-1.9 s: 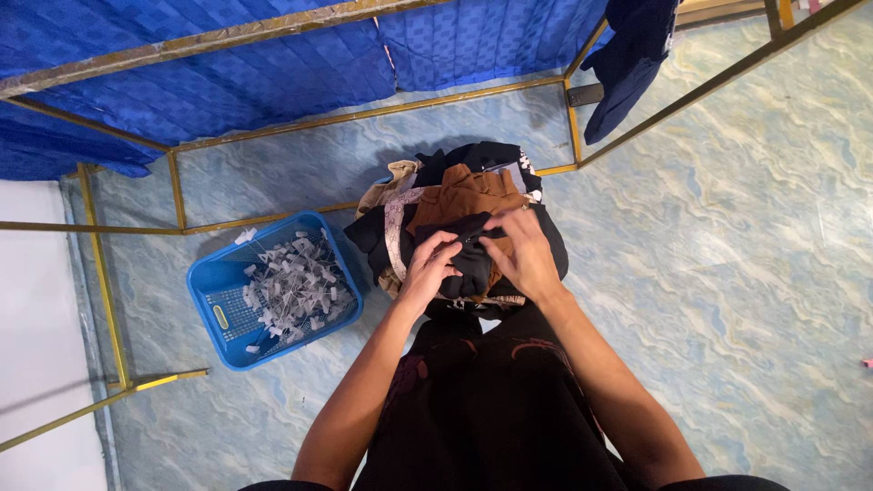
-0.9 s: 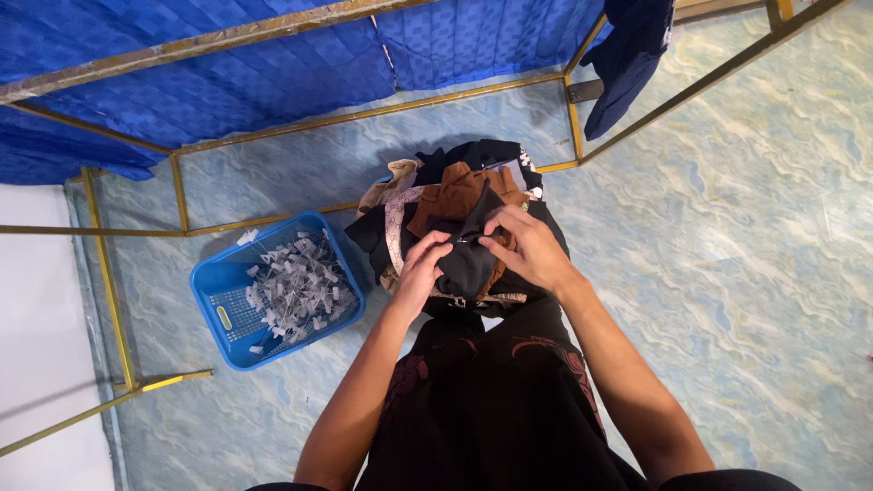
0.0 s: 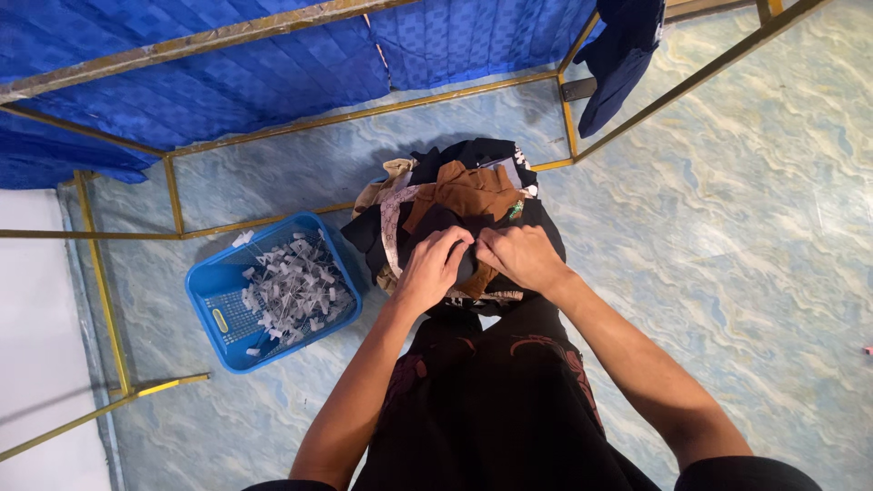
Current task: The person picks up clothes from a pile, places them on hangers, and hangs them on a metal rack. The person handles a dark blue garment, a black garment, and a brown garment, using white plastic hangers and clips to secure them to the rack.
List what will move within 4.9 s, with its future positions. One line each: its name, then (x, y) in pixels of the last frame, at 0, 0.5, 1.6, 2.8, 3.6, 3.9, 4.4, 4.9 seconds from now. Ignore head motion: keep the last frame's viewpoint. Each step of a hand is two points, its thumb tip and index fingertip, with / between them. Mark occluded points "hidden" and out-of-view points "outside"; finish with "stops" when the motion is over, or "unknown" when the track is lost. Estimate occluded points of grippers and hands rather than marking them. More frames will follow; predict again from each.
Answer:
black garment: (450, 235) (457, 239) (465, 240) (471, 237) (458, 243) (452, 237) (365, 252) (325, 296)
left hand: (466, 246)/(467, 236) (471, 257)/(467, 240) (459, 266)/(451, 260) (469, 262)/(455, 247) (391, 263)/(366, 249) (375, 241)/(364, 235) (286, 288)/(257, 269) (255, 319)/(251, 315)
right hand: (477, 250)/(490, 244) (482, 253)/(493, 252) (500, 250)/(509, 250) (481, 263)/(489, 249) (534, 237)/(532, 227) (540, 214)/(545, 199) (464, 203)/(462, 185) (395, 250)/(389, 234)

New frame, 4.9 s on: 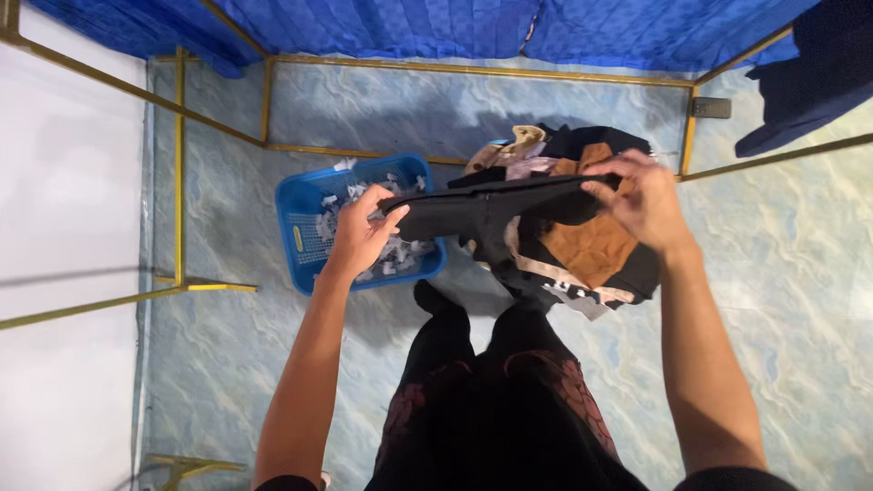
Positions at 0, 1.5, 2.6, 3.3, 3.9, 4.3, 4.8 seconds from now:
black garment: (488, 211) (439, 182) (432, 195) (383, 221) (370, 193) (419, 214) (594, 265)
white clip hanger: hidden (382, 180) (360, 214) (353, 233) (324, 215) (368, 209) (448, 208)
white clip hanger: hidden hidden hidden hidden (338, 184) (390, 186) (485, 184)
left hand: (404, 210)/(396, 205) (381, 169)/(371, 168) (338, 178)/(347, 188) (304, 201)/(309, 211) (325, 205)/(323, 201) (386, 205)/(382, 194) (476, 200)/(474, 196)
right hand: (585, 188)/(586, 169) (402, 188)/(395, 173) (386, 208)/(388, 192) (361, 189)/(364, 187) (354, 157)/(355, 157) (423, 177)/(427, 170) (654, 223)/(654, 227)

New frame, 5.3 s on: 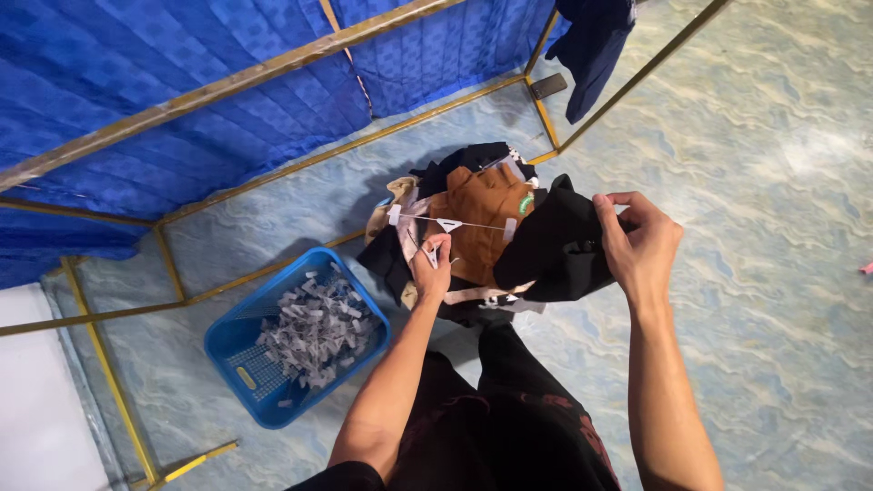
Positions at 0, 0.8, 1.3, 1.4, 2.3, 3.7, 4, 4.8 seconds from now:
black garment: (559, 248) (650, 193) (544, 207) (518, 195) (456, 165) (455, 156) (482, 215) (378, 123)
white clip hanger: (431, 255) (455, 262) (473, 209) (430, 189) (398, 120) (379, 146) (351, 228) (540, 147)
white clip hanger: (449, 224) (478, 239) stops
left hand: (447, 238)/(446, 235) (458, 249)/(459, 249) (509, 200)/(482, 156) (480, 172)/(466, 155) (407, 123)/(400, 98) (430, 106)/(437, 115) (468, 151)/(474, 154) (383, 103)/(378, 84)
right hand: (599, 194)/(606, 201) (683, 140)/(687, 143) (552, 158)/(552, 153) (550, 140)/(547, 138) (496, 128)/(502, 105) (396, 224)/(418, 232) (373, 311)/(386, 304) (548, 133)/(543, 102)

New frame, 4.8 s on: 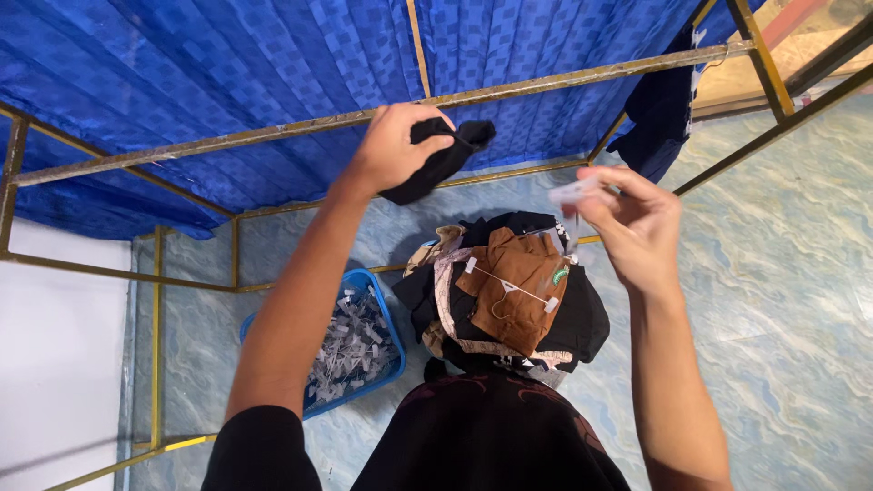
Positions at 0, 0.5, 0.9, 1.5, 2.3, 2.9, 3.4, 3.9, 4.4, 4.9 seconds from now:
black garment: (439, 160) (447, 228) (461, 251) (448, 239) (427, 243) (403, 227) (414, 242) (429, 233) (435, 224) (432, 233)
white clip hanger: (570, 211) (515, 215) (510, 221) (499, 215) (485, 212) (478, 179) (457, 194) (495, 199) (472, 199) (483, 216)
left hand: (447, 144)/(447, 129) (438, 180)/(441, 166) (452, 210)/(458, 193) (451, 197)/(456, 183) (404, 185)/(400, 174) (395, 180)/(391, 171) (427, 202)/(424, 175) (419, 187)/(419, 173) (434, 187)/(437, 172) (442, 195)/(441, 172)
right hand: (579, 201)/(581, 175) (493, 179)/(495, 170) (478, 206)/(483, 195) (472, 200)/(475, 180) (502, 240)/(496, 229) (567, 179)/(560, 128) (439, 189)/(432, 173) (453, 197)/(455, 181) (453, 185)/(453, 168) (472, 179)/(460, 161)

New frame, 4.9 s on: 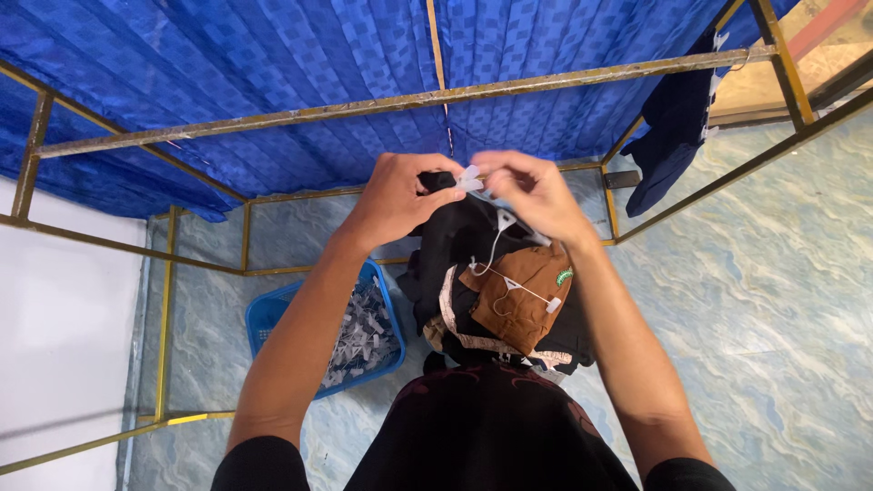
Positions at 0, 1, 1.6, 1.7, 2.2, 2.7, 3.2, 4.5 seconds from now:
black garment: (450, 232) (448, 219) (477, 245) (484, 248) (574, 261) (567, 267) (577, 269) (580, 268)
white clip hanger: (502, 218) (454, 181) (462, 208) (465, 211) (527, 235) (509, 251) (508, 262) (522, 261)
left hand: (463, 194)/(463, 171) (368, 165)/(368, 156) (386, 214)/(390, 202) (395, 218)/(400, 204) (579, 217)/(596, 174) (555, 203)/(579, 167) (566, 230)/(578, 207) (562, 223)/(570, 207)
right hand: (493, 180)/(482, 161) (529, 209)/(530, 168) (546, 200)/(548, 198) (545, 198)/(548, 196) (577, 207)/(578, 194) (611, 241)/(606, 183) (605, 246)/(603, 190) (604, 233)/(613, 183)

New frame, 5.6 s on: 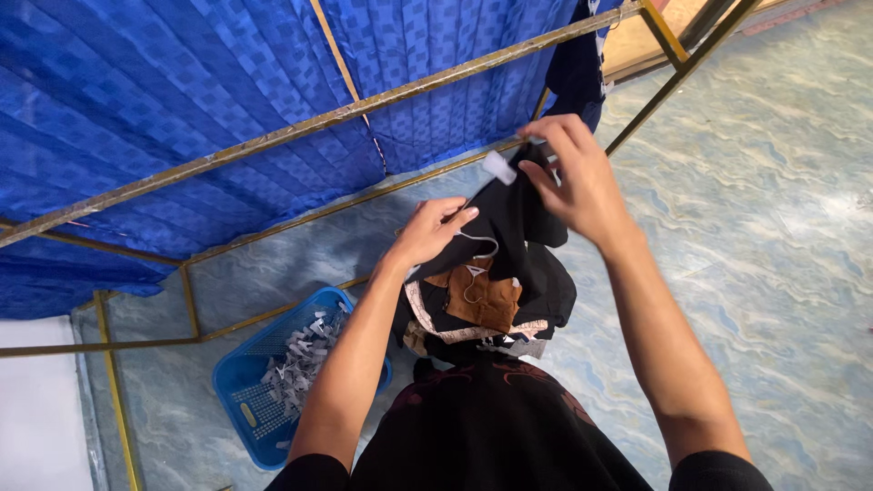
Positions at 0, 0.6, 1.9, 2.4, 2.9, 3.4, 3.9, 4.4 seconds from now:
black garment: (505, 218) (423, 237) (538, 233) (546, 121) (593, 106) (568, 85) (594, 64) (585, 58)
white clip hanger: (461, 218) (423, 229) (548, 176) (577, 116) (594, 102) (585, 81) (593, 44) (599, 47)
left hand: (476, 212)/(463, 219) (438, 200)/(425, 219) (524, 212)/(525, 208) (573, 155)/(571, 158) (598, 140)/(595, 133) (591, 108)/(587, 105) (593, 88)/(585, 83) (573, 118)/(568, 114)
right hand: (523, 172)/(522, 145) (455, 235)/(463, 221) (552, 158)/(546, 144) (586, 182)/(592, 160) (584, 169)/(592, 162) (576, 129)/(579, 126) (572, 97)/(580, 91) (592, 115)/(609, 88)

